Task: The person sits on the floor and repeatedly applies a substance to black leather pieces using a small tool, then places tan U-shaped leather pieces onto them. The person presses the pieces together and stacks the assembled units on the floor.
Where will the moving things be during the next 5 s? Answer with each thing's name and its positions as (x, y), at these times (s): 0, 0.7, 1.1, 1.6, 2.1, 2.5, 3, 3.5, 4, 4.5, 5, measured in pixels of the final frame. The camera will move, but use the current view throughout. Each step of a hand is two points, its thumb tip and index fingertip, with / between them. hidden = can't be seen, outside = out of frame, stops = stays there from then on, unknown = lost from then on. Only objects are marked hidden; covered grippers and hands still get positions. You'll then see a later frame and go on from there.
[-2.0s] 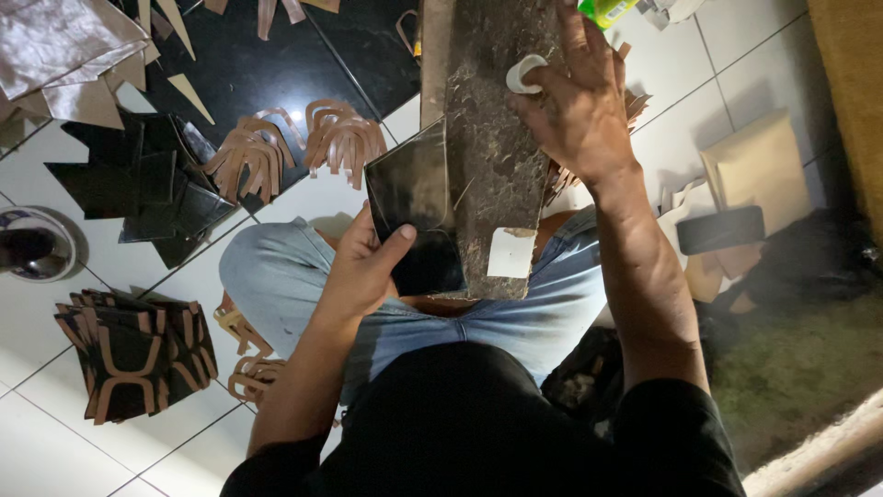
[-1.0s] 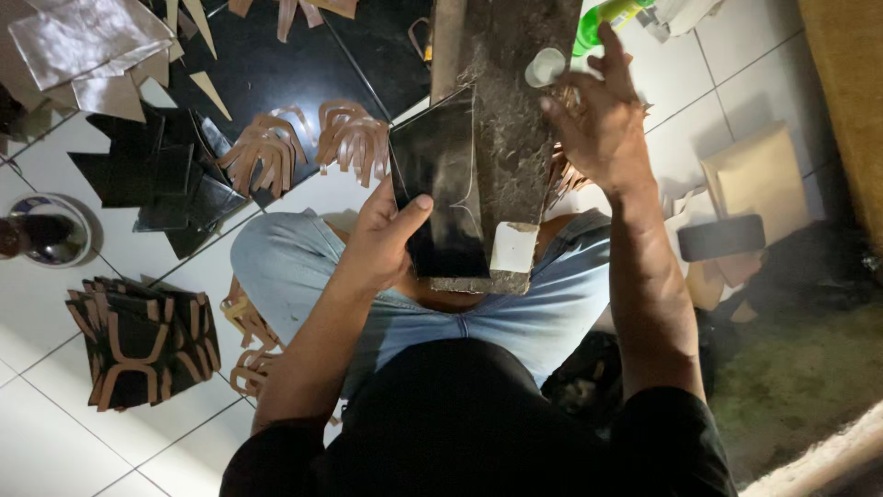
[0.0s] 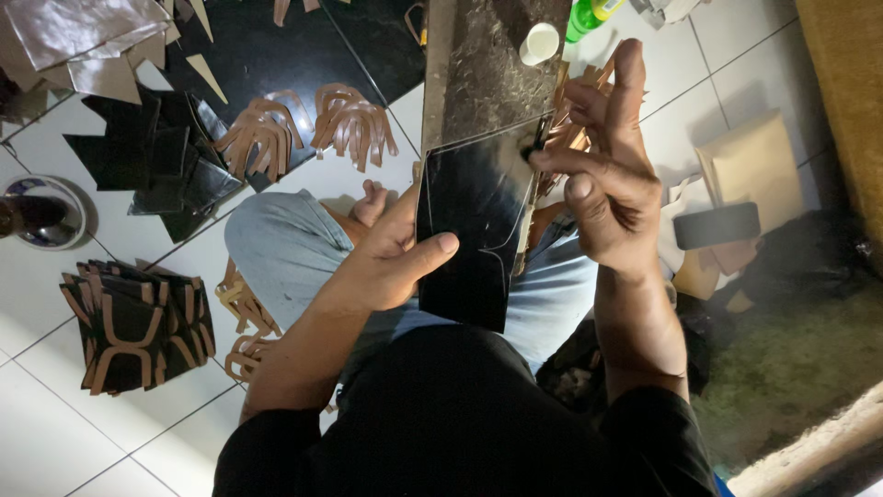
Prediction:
glossy black leather panel: (473, 228) (485, 207) (486, 192) (475, 183) (454, 178) (451, 169) (463, 155) (467, 212) (432, 192) (432, 195) (464, 212)
left hand: (457, 241)/(471, 171) (461, 229)/(474, 165) (468, 220)/(472, 162) (452, 200)/(459, 142) (421, 164)/(418, 104) (416, 160)/(422, 93) (441, 182)/(395, 133) (454, 270)/(464, 224) (433, 241)/(426, 178) (434, 227)/(417, 163) (457, 262)/(450, 163)
right hand: (574, 183)/(541, 161) (546, 239)/(523, 217) (515, 250)/(504, 228) (523, 256)/(514, 233) (523, 283)/(516, 262) (521, 297)/(511, 278) (520, 240)/(579, 181) (509, 189)/(543, 110) (555, 63)/(544, 59) (590, 62)/(566, 60) (564, 177)/(530, 160)

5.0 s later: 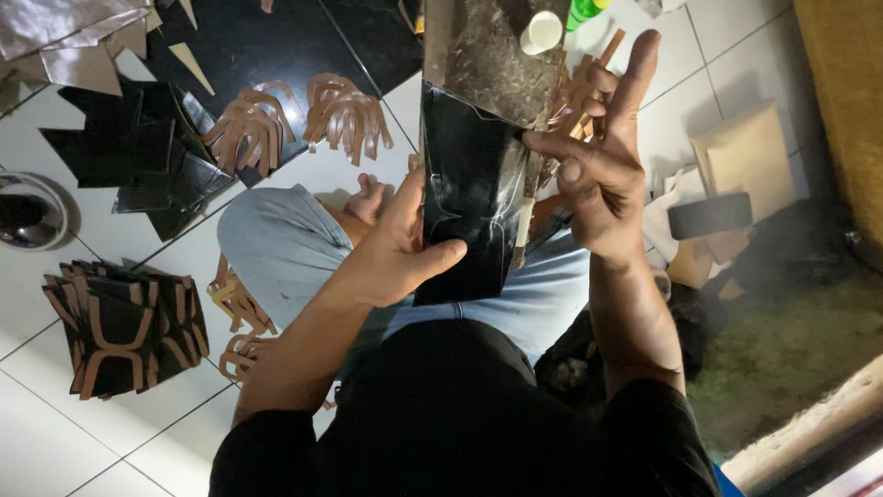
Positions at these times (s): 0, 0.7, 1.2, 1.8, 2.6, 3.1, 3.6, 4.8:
glossy black leather panel: (470, 200) (472, 195) (479, 187) (468, 185) (464, 184) (470, 190) (460, 167) (483, 167)
left hand: (465, 250)/(456, 151) (466, 251)/(454, 152) (471, 250)/(463, 154) (463, 239)/(447, 146) (461, 224)/(437, 132) (464, 228)/(444, 138) (457, 204)/(432, 122) (220, 177)/(221, 172)
right hand: (573, 163)/(537, 146) (547, 225)/(522, 203) (509, 244)/(497, 214) (522, 247)/(504, 228) (528, 266)/(522, 230) (523, 284)/(512, 246) (524, 310)/(515, 284) (528, 247)/(529, 209)

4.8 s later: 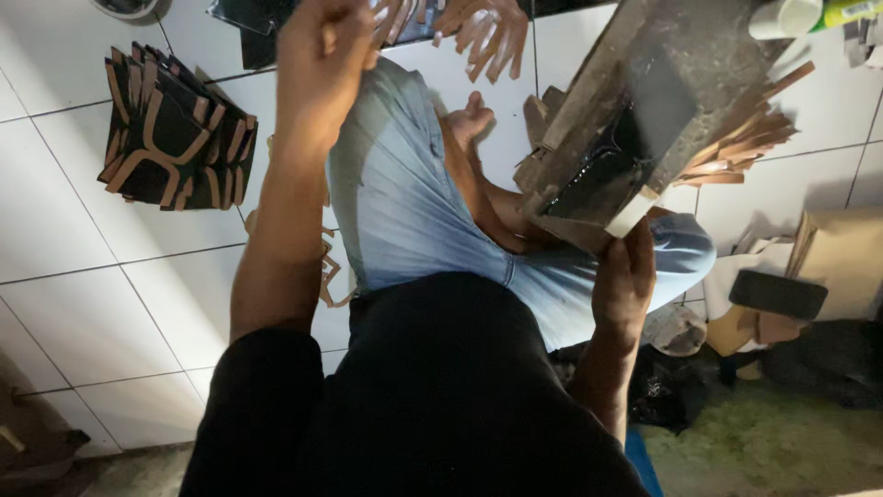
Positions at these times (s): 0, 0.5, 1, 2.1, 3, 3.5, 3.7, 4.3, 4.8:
tan U-shaped leather strip: hidden hidden hidden hidden outside (487, 11) (488, 11) (622, 136) (635, 165)
left hand: (372, 19)/(371, 16) outside outside unknown
right hand: (621, 244)/(642, 206) (653, 261)/(674, 240) (705, 272)/(733, 264) (689, 288)/(728, 287) (700, 269)/(745, 257) (688, 298)/(725, 288) (701, 302)/(737, 291) (625, 220)/(733, 214) (648, 208)/(756, 191)

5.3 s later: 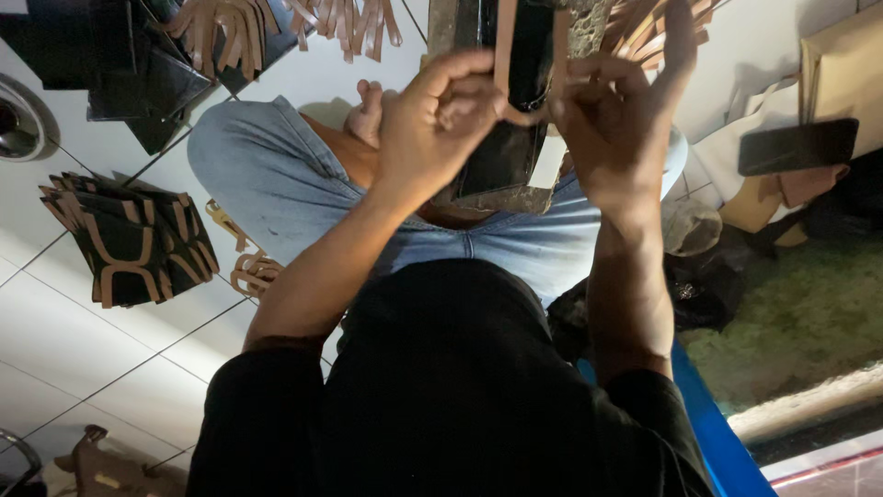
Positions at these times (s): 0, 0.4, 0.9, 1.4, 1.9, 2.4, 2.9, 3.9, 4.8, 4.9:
tan U-shaped leather strip: (524, 117) (516, 96) (514, 92) (517, 93) (515, 92) (510, 91) (507, 90) (497, 89) (508, 102) (509, 103)
left hand: (498, 105)/(485, 57) (496, 76)/(490, 61) (492, 71)/(481, 56) (514, 136)/(518, 99) (520, 137)/(519, 96) (525, 137)/(526, 94) (531, 137)/(522, 98) (522, 144)/(513, 102) (467, 66)/(480, 25) (476, 62)/(494, 21)
right hand: (571, 109)/(677, 32) (544, 92)/(653, 32) (536, 90)/(644, 14) (556, 75)/(649, 13) (562, 43)/(583, 22) (548, 41)/(562, 22) (551, 27)/(550, 29) (548, 28)/outside (514, 65)/outside (511, 68)/outside

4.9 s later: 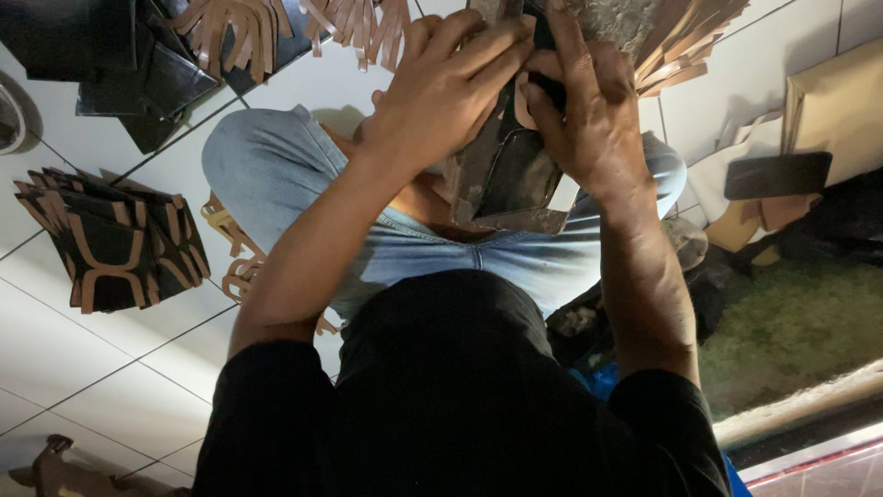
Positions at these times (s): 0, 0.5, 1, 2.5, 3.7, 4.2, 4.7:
tan U-shaped leather strip: (534, 124) (543, 71) stops
tan U-shaped leather strip: hidden hidden hidden hidden (212, 278) (454, 247) (572, 114)
left hand: (497, 79)/(521, 42) (513, 123)/(517, 90) (461, 136)/(454, 123) (229, 204)/(219, 196) (188, 279)/(182, 277) (418, 269)/(439, 253) (544, 125)/(546, 94)
right hand: (533, 88)/(566, 16) (577, 138)/(623, 99) (616, 159)/(668, 122) (624, 179)/(662, 155) (644, 196)/(693, 173) (546, 232)/(598, 172) (591, 139)/(654, 81)

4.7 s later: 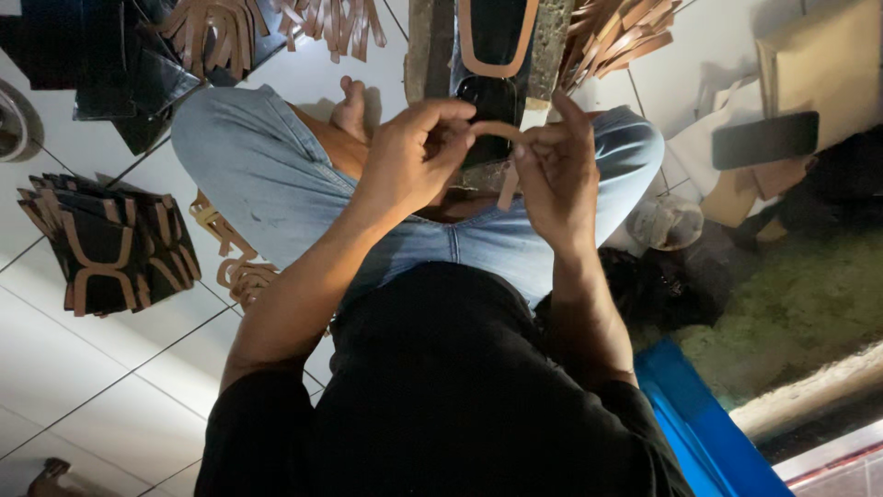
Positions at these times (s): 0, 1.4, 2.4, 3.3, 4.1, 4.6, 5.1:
tan U-shaped leather strip: (497, 128) (492, 102) (475, 100) (476, 99) (481, 98) (483, 96) (489, 90)
left hand: (473, 139)/(471, 112) (476, 107)/(458, 99) (438, 169)/(419, 167) (445, 173)/(425, 186) (455, 206)/(454, 171) (457, 205)/(457, 172) (452, 212)/(456, 168)
right hand: (520, 150)/(562, 96) (517, 112)/(575, 60) (474, 103)/(556, 19) (472, 98)/(542, 27) (484, 104)/(555, 30) (485, 104)/(546, 39) (481, 106)/(562, 28)

